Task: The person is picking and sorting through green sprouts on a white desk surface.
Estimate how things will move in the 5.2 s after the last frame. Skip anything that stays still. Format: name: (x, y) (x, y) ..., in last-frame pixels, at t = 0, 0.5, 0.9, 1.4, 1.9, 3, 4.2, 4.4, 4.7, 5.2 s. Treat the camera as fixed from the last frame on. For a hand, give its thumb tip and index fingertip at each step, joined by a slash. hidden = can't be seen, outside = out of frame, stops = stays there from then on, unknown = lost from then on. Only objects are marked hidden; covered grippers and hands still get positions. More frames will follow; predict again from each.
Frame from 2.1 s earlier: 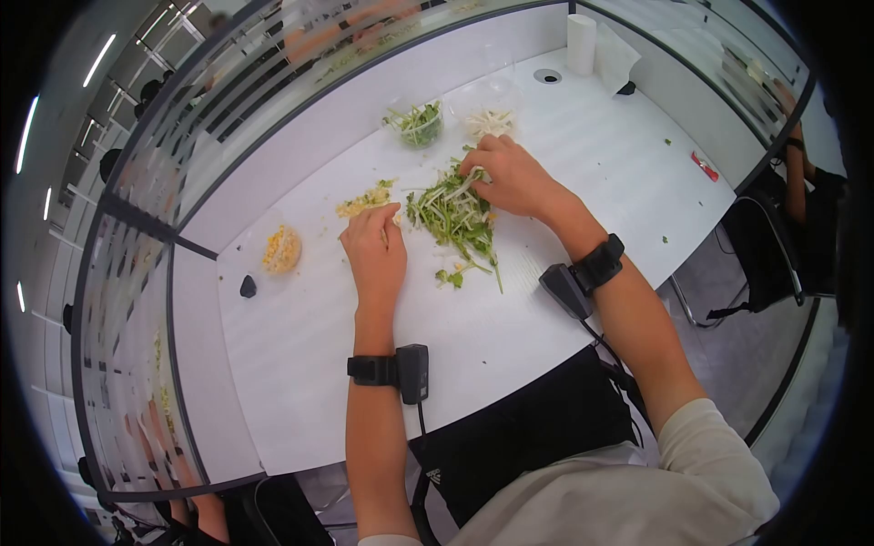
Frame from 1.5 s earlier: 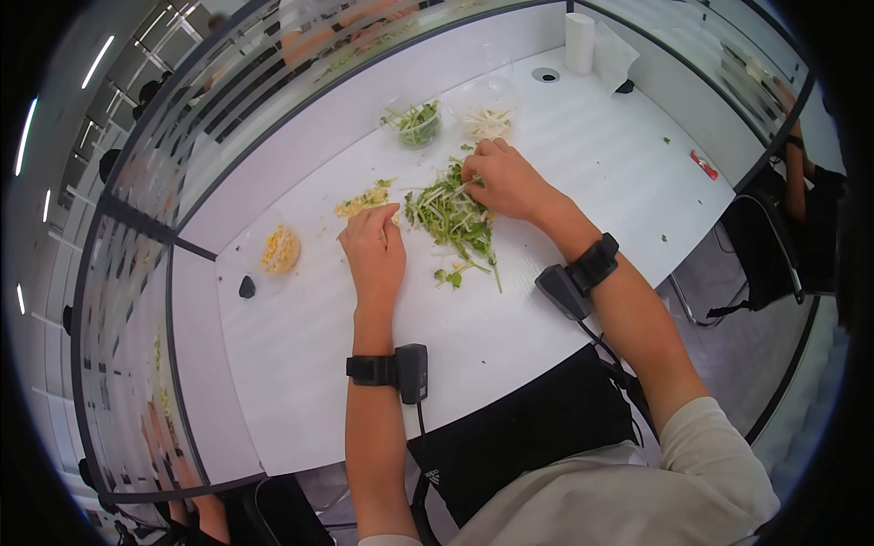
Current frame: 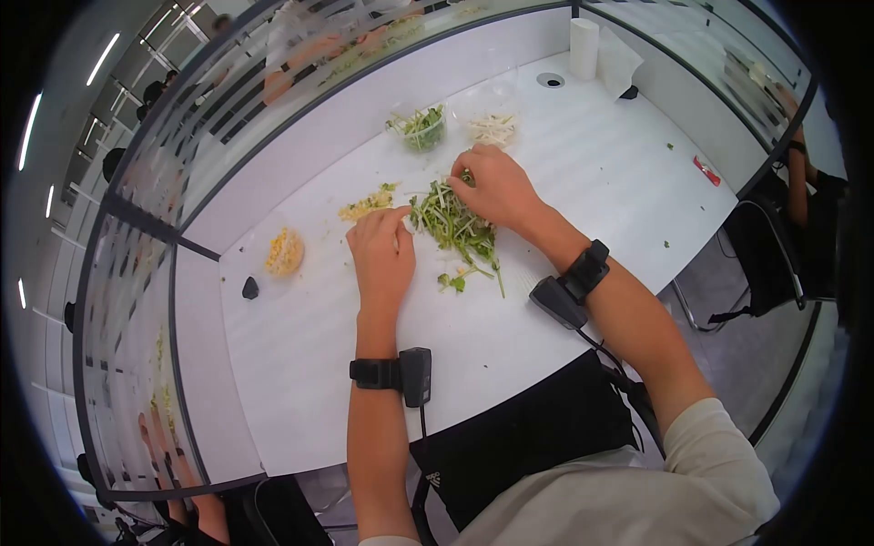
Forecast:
white bean sprout: hidden (441, 198) (450, 172) (447, 162) (441, 173) (427, 188) hidden hidden hidden hidden
white bean sprout: hidden hidden hidden hidden hidden hidden hidden hidden (427, 171) (498, 106)
left hand: (399, 227)/(405, 211) (433, 234)/(436, 208) (423, 232)/(428, 216) (434, 229)/(425, 193) (426, 226)/(426, 196) (428, 224)/(419, 186) (422, 221)/(417, 215) (420, 220)/(416, 216) (415, 218)/(412, 213) (409, 220)/(406, 209)
right hand: (456, 177)/(462, 175) (449, 193)/(455, 191) (454, 170)/(460, 171) (456, 166)/(459, 166) (448, 181)/(452, 178) (435, 195)/(441, 192) (448, 206)/(457, 201) (454, 196)/(460, 194) (446, 193)/(447, 188) (501, 114)/(498, 103)

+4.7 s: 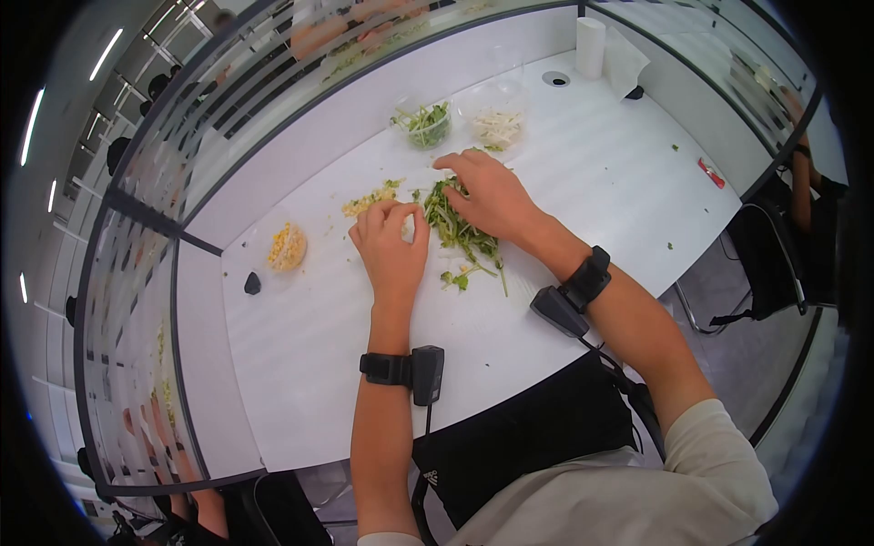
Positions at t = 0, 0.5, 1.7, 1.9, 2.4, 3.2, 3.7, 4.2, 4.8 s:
pile of green sprouts: (456, 222) (459, 218) (459, 218) (459, 218) (459, 218) (459, 218) (459, 218) (442, 212) (445, 229)
white bean sprout: (432, 168) (504, 104) hidden hidden hidden hidden hidden hidden hidden
white bean sprout: hidden hidden (448, 176) (446, 170) (450, 178) (467, 133) (499, 103) hidden hidden
right hand: (450, 190)/(452, 185) (507, 112)/(504, 101) (458, 186)/(464, 185) (456, 179)/(461, 178) (460, 182)/(463, 181) (470, 129)/(468, 133) (503, 109)/(504, 103) (469, 186)/(467, 182) (452, 204)/(439, 198)

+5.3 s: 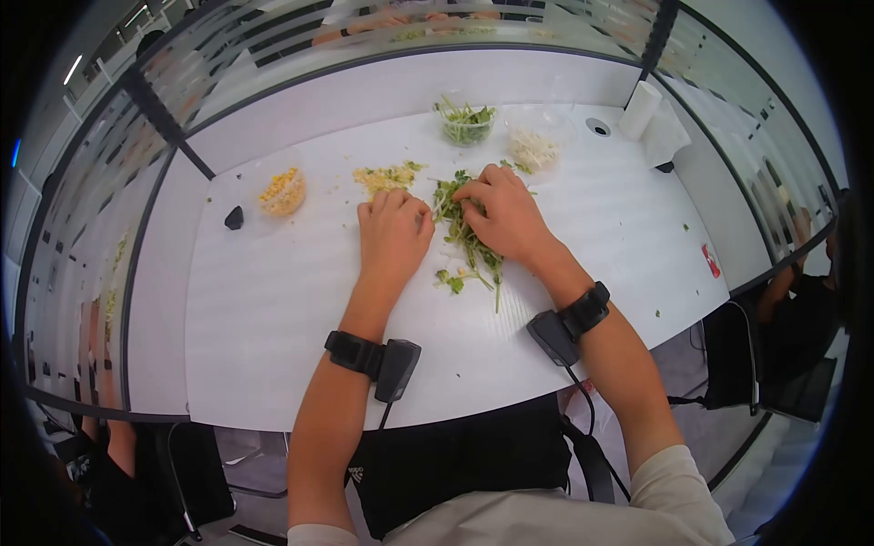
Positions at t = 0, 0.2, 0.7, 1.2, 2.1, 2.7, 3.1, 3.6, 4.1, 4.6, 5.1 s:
pile of green sprouts: (464, 225) (465, 221) (463, 224) (459, 228) (452, 229) (452, 229) (450, 219) (445, 199) (451, 197) (432, 222) (426, 223)
left hand: (426, 216)/(423, 214) (421, 210)/(417, 210) (417, 205)/(415, 193) (421, 206)/(424, 192) (425, 207)/(428, 188) (425, 207)/(428, 187) (425, 207)/(427, 186) (412, 197)/(413, 178) stops
right hand: (469, 207)/(462, 201) (479, 198)/(474, 195) (477, 205)/(480, 206) (465, 213)/(470, 211) (459, 218)/(467, 213) (457, 228)/(461, 221) (453, 235)/(456, 230) (438, 243)/(440, 236) (438, 227)/(442, 222) (444, 225)/(447, 220) (447, 214)/(453, 211)

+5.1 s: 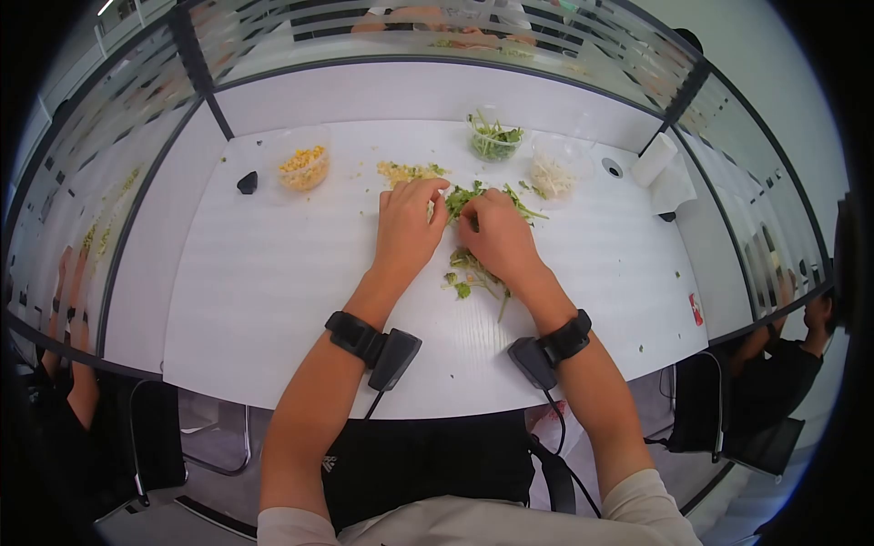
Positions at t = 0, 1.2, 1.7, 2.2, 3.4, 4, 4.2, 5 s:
pile of green sprouts: (470, 221) (481, 243) (481, 243) (481, 243) (481, 243) (481, 243) (490, 234) (493, 235)
white bean sprout: hidden (462, 196) (459, 191) (508, 178) hidden hidden hidden hidden
left hand: (440, 202)/(445, 186) (445, 207)/(449, 187) (453, 207)/(460, 181) (453, 206)/(462, 183) (444, 206)/(453, 201) stops
right hand: (466, 221)/(472, 220) (468, 209)/(473, 206) (466, 194)/(457, 198) (524, 167)/(517, 168) (523, 204)/(525, 205) (525, 198)/(527, 201) (514, 209)/(509, 202) (525, 206)/(533, 213)

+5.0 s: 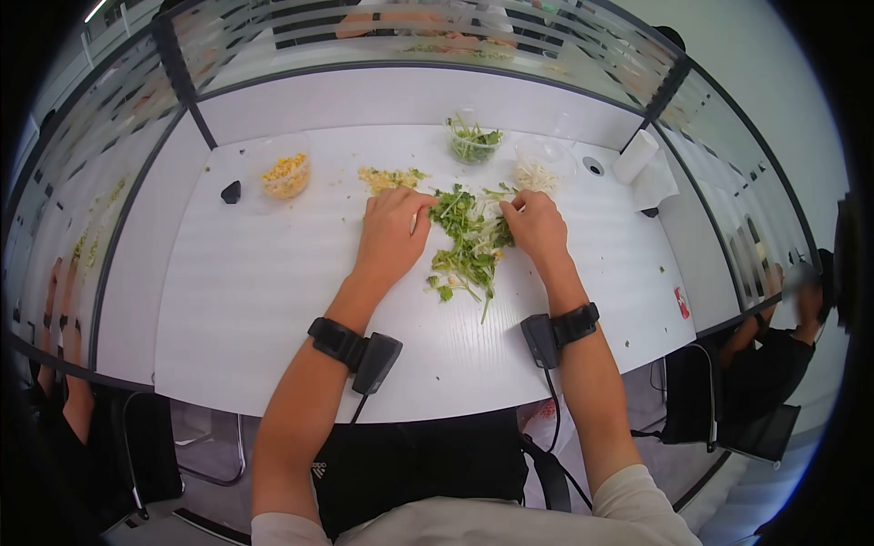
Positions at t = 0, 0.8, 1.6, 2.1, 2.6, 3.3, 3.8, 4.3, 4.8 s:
white bean sprout: hidden (491, 208) (536, 160) (526, 169) hidden hidden hidden hidden hidden
right hand: (505, 207)/(514, 214) (497, 213)/(501, 210) (545, 153)/(538, 155) (537, 162)/(533, 165) (525, 176)/(527, 181) (495, 200)/(483, 191) (486, 218)/(481, 210) stops

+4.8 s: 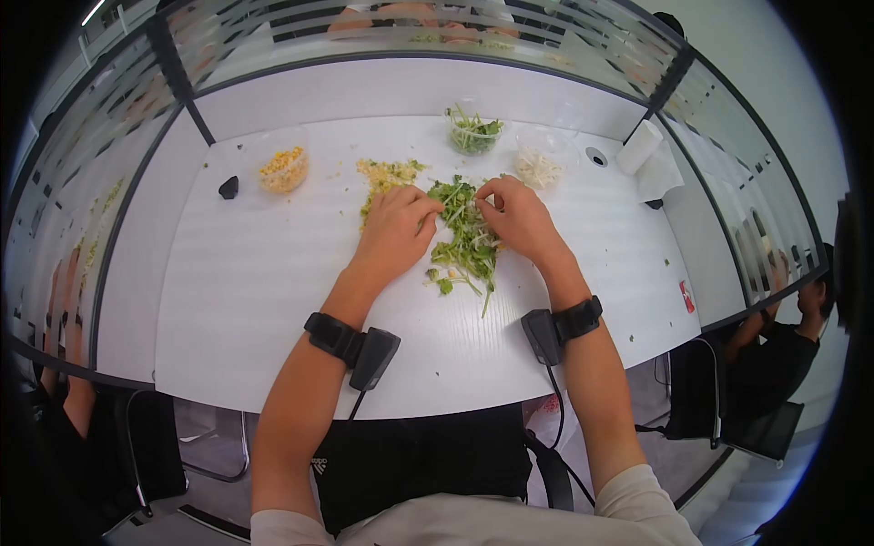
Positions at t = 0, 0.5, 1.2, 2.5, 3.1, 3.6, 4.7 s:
white bean sprout: (478, 205) (499, 176) hidden hidden hidden hidden hidden
left hand: (431, 217)/(437, 212) (431, 215)/(437, 211) (424, 216)/(423, 207) (416, 211)/(416, 208) (427, 217)/(429, 211) stops
right hand: (481, 205)/(483, 201) (508, 166)/(502, 172) (466, 207)/(459, 196) (480, 200)/(481, 192) (489, 196)/(486, 188) (486, 201)/(487, 196) (467, 212)/(461, 190)

